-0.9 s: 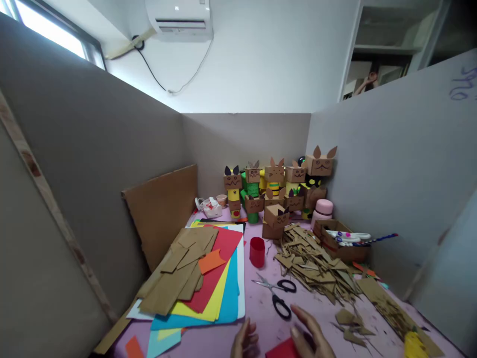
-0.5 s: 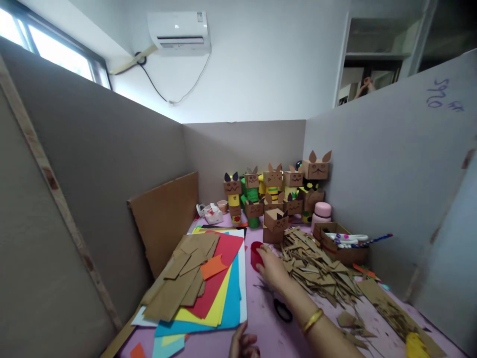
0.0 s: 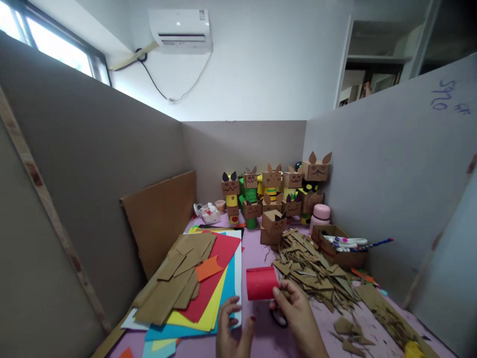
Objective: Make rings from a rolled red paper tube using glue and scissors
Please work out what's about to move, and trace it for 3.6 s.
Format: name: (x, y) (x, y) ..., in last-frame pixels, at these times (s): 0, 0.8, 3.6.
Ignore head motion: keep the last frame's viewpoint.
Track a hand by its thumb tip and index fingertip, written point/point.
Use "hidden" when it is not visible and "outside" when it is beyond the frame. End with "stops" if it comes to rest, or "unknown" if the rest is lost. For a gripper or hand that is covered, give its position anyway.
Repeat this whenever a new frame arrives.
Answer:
short red paper ring: (262, 283) (261, 295) (255, 256)
right hand: (273, 286)/(272, 290) (270, 302)/(268, 304) outside

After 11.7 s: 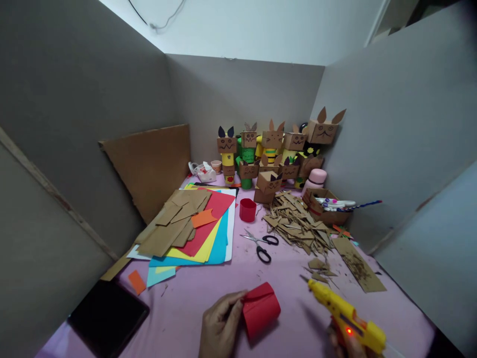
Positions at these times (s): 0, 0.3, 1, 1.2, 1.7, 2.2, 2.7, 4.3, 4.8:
rolled red paper tube: (260, 310) (260, 310) (262, 315) (267, 319) (264, 319) (264, 316) (263, 314) (248, 286) (247, 288)
small brown cardboard scrap: (316, 265) (316, 265) (316, 265) (316, 265) (316, 265) (316, 265) (316, 265) (311, 257) (257, 287)
left hand: (241, 302)/(247, 295) (239, 301)/(248, 300) (240, 302)/(251, 304) (242, 304)/(250, 306) (252, 302)/(247, 326) (251, 306)/(250, 326) (247, 299)/(248, 321) (239, 287)/(239, 307) (241, 289)/(241, 310)

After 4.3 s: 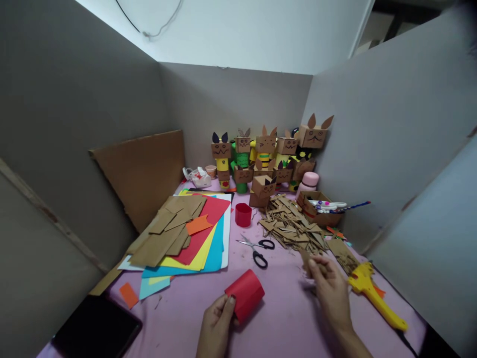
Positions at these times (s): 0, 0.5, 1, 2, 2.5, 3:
small brown cardboard scrap: (306, 261) (254, 295) (253, 296) (243, 311) (246, 306) (245, 306)
right hand: (309, 264)/(307, 261) (262, 297)/(258, 298) (259, 303)/(255, 306) (253, 312)/(248, 315) (257, 307)/(252, 309) (257, 307)/(251, 307)

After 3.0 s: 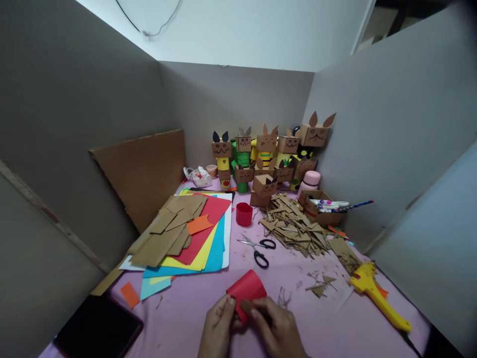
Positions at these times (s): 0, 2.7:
right hand: (258, 308)/(252, 307) (260, 285)/(259, 305)

